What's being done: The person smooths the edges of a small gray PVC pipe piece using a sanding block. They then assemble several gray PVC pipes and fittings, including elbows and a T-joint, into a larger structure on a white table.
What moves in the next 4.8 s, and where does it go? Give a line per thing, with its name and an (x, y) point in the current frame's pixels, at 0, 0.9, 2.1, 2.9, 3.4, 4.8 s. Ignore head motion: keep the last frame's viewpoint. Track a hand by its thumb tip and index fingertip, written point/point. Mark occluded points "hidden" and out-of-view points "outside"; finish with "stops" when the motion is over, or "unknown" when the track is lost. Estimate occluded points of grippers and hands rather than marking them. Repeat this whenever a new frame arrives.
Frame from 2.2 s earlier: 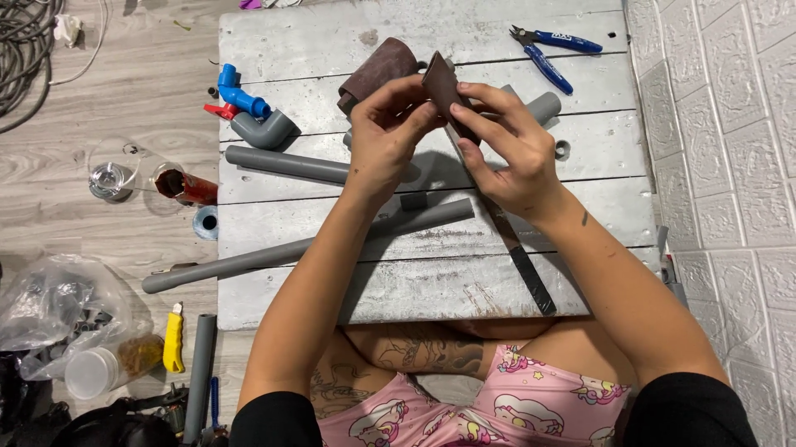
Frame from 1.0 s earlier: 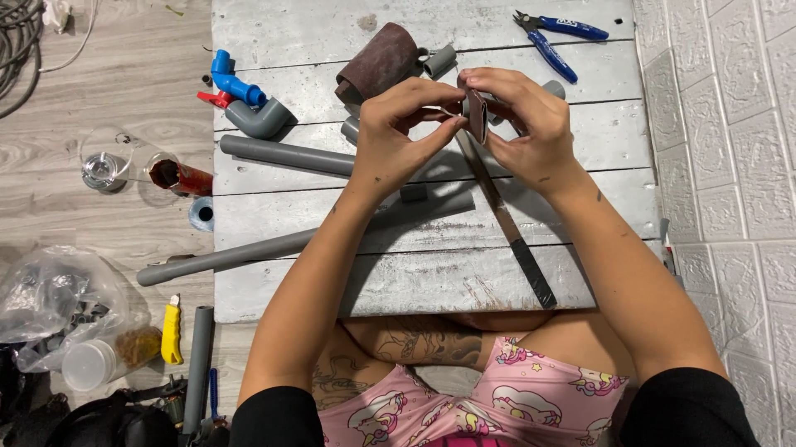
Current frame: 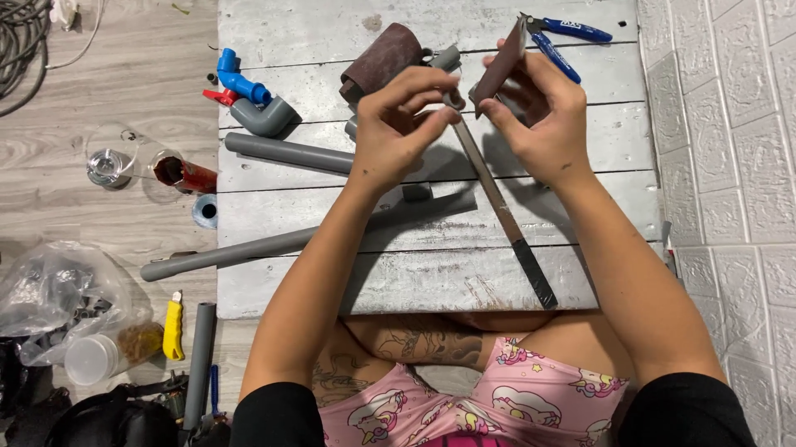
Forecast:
folded brown sandpaper: (500, 66) (457, 85) (462, 78) (457, 81) (459, 67) (469, 67)
left hand: (452, 118)/(455, 84) (448, 107)/(445, 101) (453, 109)/(446, 71) (449, 110)/(447, 83) (456, 122)/(454, 93) (458, 115)/(456, 86)
right hand: (483, 108)/(495, 50) (460, 128)/(462, 86) (464, 122)/(471, 77) (461, 125)/(461, 85) (466, 107)/(460, 72) (474, 115)/(475, 79)

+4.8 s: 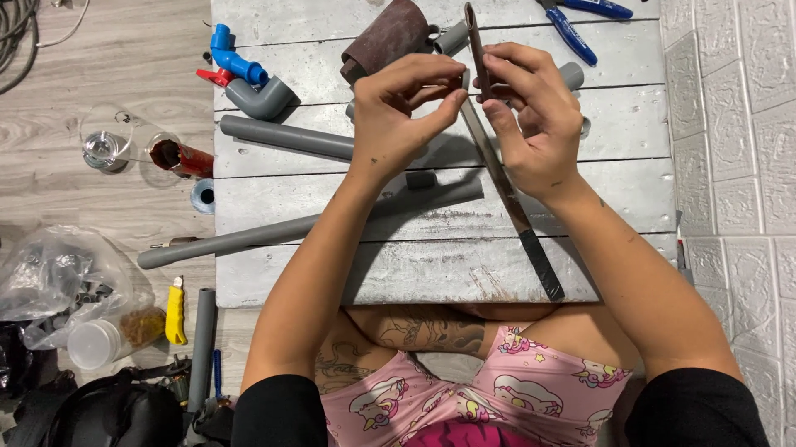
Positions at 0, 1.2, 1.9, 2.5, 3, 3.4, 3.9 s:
folded brown sandpaper: (476, 50) (479, 49) (473, 55) (474, 57) (474, 56) (477, 59) (474, 67)

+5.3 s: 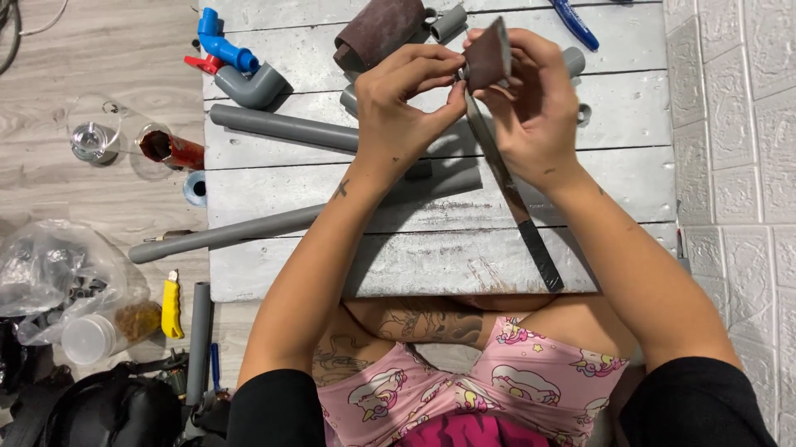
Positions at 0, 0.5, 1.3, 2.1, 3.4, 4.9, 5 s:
folded brown sandpaper: (486, 57) (525, 34) (483, 58) (470, 60) (470, 48) (466, 63) (462, 70)
small gray PVC ring: (461, 73) (466, 68) (466, 70) hidden (452, 53) (459, 55) (452, 42)
left hand: (462, 86)/(462, 61) (462, 84)/(465, 54) (466, 87)/(464, 63) (455, 87)/(454, 51) (454, 77)/(450, 40) (459, 73)/(455, 41) (453, 61)/(450, 31)
right hand: (468, 92)/(498, 34) (507, 65)/(555, 1) (465, 92)/(493, 38) (478, 95)/(465, 57) (474, 94)/(471, 38) (466, 117)/(464, 36) (461, 122)/(459, 45)

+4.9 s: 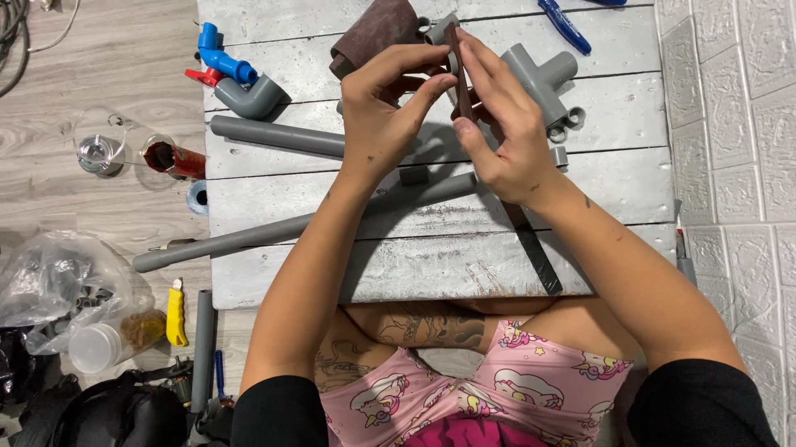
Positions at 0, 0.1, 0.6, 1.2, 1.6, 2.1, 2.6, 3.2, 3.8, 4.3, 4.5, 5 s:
folded brown sandpaper: (459, 72) (455, 80) (475, 60) (476, 58) (465, 66) (465, 63) (481, 70) (476, 82) (472, 88) (488, 83) (497, 74) (476, 47)
small gray PVC ring: (451, 65) (445, 52) (471, 85) (458, 81) (451, 62) (458, 62) (466, 74) (466, 74) (463, 68) (459, 67) (457, 76) hidden
left hand: (452, 82)/(447, 52) (446, 71)/(442, 42) (469, 101)/(472, 71) (460, 103)/(458, 51) (456, 84)/(439, 46) (455, 86)/(453, 55) (465, 94)/(464, 65) (464, 94)/(466, 65) (458, 87)/(461, 59) (462, 86)/(459, 65) (465, 89)/(450, 68) (463, 89)/(448, 73)
right hand: (460, 124)/(456, 47) (456, 130)/(452, 55) (478, 113)/(471, 33) (497, 97)/(478, 30) (475, 113)/(462, 47) (463, 104)/(475, 46) (470, 93)/(481, 30) (467, 94)/(477, 54) (461, 99)/(473, 73) (469, 105)/(492, 53) (482, 101)/(535, 30) (467, 100)/(469, 77)

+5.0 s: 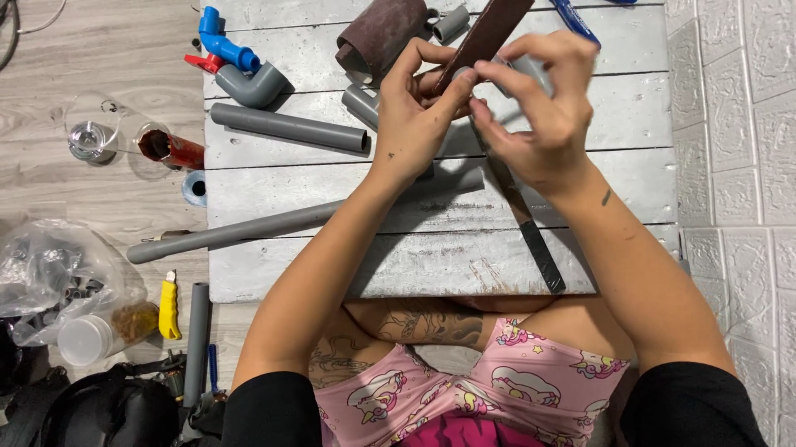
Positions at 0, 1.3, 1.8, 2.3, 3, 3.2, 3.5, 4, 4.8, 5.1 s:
folded brown sandpaper: (485, 37) (496, 56) (490, 64) (480, 73) (484, 77) (483, 74) (481, 72) (461, 94) (446, 114) (446, 114)
small gray PVC ring: hidden (521, 43) (516, 48) (491, 72) (482, 85) (509, 53) (505, 53) hidden hidden (459, 113)
gray PVC elbow: (252, 89) (252, 89) (252, 89) (252, 89) (252, 89) (252, 89) (252, 89) (252, 89) (265, 75) (268, 72)
left hand: (471, 80)/(455, 64) (465, 102)/(493, 46) (478, 106)/(498, 38) (471, 116)/(493, 36) (477, 117)/(498, 43) (474, 121)/(497, 42) (467, 118)/(492, 39) (449, 96)/(464, 41) (274, 64)/(273, 36) (271, 79)/(259, 72)
right hand: (474, 92)/(478, 68) (517, 54)/(532, 30) (509, 59)/(523, 35) (486, 81)/(498, 59) (476, 93)/(487, 71) (504, 61)/(513, 38) (502, 65)/(511, 39) (474, 104)/(469, 85) (439, 125)/(442, 128) (363, 140)/(357, 111)

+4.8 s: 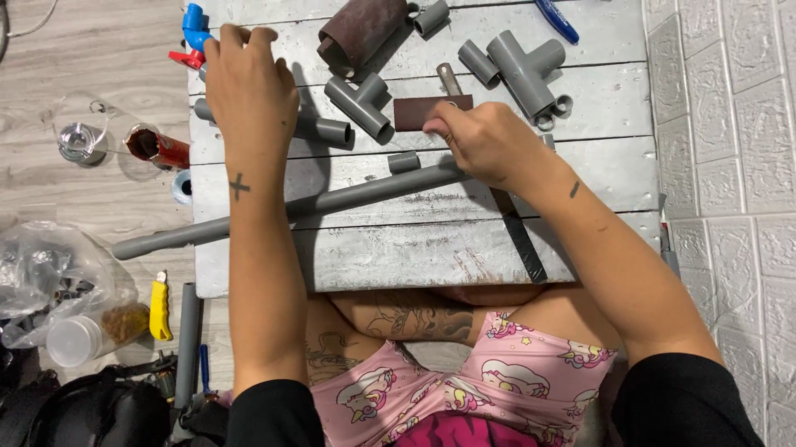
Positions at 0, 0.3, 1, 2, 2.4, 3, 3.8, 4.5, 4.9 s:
gray PVC elbow: (263, 76) (266, 72) (263, 26) (338, 45) (333, 49) (345, 55) (335, 49) (327, 45) (345, 47)
medium-length gray PVC pipe: (297, 127) (288, 128) (445, 58) (462, 50) (457, 70) (465, 79) (414, 87) (336, 151) (330, 160)
left hand: (272, 65)/(271, 38) (268, 81)/(257, 74) (299, 38)/outside (363, 67)/outside (366, 75)/(317, 2) (400, 91)/(349, 14) outside (310, 11)/(343, 31) (297, 34)/(362, 47)
right hand: (434, 124)/(437, 127) (360, 140)/(353, 111) (511, 51)/(484, 23) (518, 54)/(504, 24) (502, 81)/(490, 46) (483, 86)/(482, 54) (404, 126)/(423, 125) (474, 89)/(470, 72) (438, 145)/(443, 133)

